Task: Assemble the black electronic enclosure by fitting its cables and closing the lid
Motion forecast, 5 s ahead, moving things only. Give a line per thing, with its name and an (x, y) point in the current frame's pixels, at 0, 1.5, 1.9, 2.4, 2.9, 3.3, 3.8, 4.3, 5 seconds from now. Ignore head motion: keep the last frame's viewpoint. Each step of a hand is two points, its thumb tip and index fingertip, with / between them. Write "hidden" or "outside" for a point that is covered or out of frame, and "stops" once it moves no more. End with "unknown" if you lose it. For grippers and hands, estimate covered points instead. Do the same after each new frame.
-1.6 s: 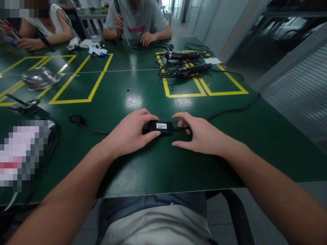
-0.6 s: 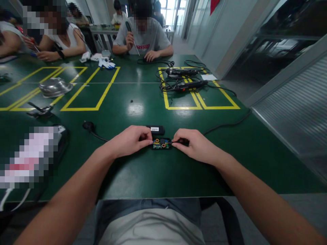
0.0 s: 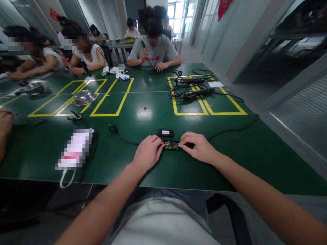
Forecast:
black enclosure lid with white label: (166, 133) (166, 133) (166, 133) (168, 137) (164, 136) (175, 149) (175, 147) (174, 147) (163, 137)
left hand: (162, 144)/(163, 148) (158, 145)/(160, 147) (159, 145)/(162, 138) (162, 136)/(165, 129) (163, 139)/(164, 135) (168, 150)/(177, 147) (172, 152)/(177, 146) (172, 152)/(175, 140) (160, 142)/(162, 140)
right hand: (179, 144)/(181, 149) (183, 144)/(178, 146) (183, 144)/(180, 142) (186, 142)/(180, 137) (185, 142)/(180, 140) (187, 140)/(180, 138) (183, 141)/(180, 141) (181, 144)/(179, 143) (182, 150)/(181, 149)

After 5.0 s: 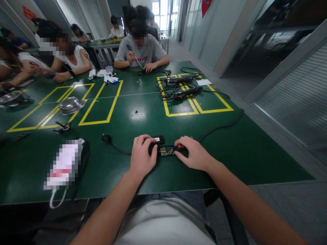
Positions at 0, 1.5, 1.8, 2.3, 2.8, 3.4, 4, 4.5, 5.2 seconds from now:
left hand: (154, 145)/(156, 143) (155, 151)/(156, 154) (156, 151)/(157, 155) (156, 151)/(157, 154) (157, 152)/(159, 154) (164, 155)/(166, 150) stops
right hand: (176, 151)/(175, 150) (179, 149)/(177, 152) (180, 148)/(178, 152) (178, 147)/(178, 151) (178, 149)/(178, 152) (172, 153)/(170, 151) (170, 153)/(169, 150) (172, 154)/(170, 151) (174, 155)/(170, 152)

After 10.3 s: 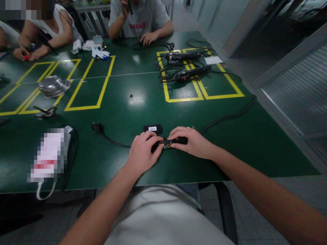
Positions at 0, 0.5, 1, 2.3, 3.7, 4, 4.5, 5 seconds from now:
black enclosure lid with white label: (153, 129) (153, 129) (153, 129) (153, 129) (165, 143) (164, 142) (165, 143) (155, 128)
left hand: (161, 143)/(162, 141) (161, 144)/(161, 142) (160, 145)/(161, 142) (159, 140)/(160, 139) (164, 148)/(169, 140) (163, 148)/(166, 137) (164, 147)/(162, 139) (152, 135)/(151, 129)
right hand: (169, 146)/(166, 143) (168, 147)/(166, 143) (168, 147)/(165, 144) (169, 145)/(166, 142) (170, 146)/(169, 140) (170, 146)/(169, 140) (172, 147)/(169, 135) (171, 146)/(169, 138)

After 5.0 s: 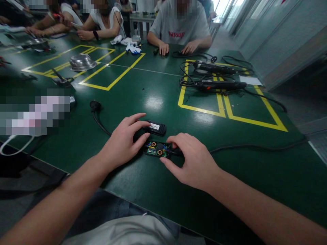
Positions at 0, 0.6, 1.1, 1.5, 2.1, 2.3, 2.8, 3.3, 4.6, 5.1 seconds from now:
black enclosure lid with white label: (154, 127) (155, 126) (155, 126) (155, 126) (152, 125) (152, 126) (159, 150) stops
black enclosure base with circuit board and cables: (157, 149) (158, 150) (159, 151) (158, 151) (158, 151) (158, 151) (158, 151) (159, 155) stops
left hand: (147, 133)/(149, 127) (152, 152)/(154, 145) (143, 141)/(151, 141) (143, 140)/(153, 136) (147, 132)/(150, 122) (145, 131)/(148, 120) (147, 154)/(160, 145) (156, 155)/(159, 145) (156, 157)/(161, 142) (156, 155)/(160, 142)
right hand: (164, 156)/(166, 145) (165, 156)/(165, 149) (178, 146)/(172, 149) (176, 146)/(172, 150) (177, 145)/(173, 135) (177, 145)/(172, 134) (178, 143)/(168, 142) (170, 150)/(167, 150) (161, 157)/(167, 152) (162, 156)/(167, 152)

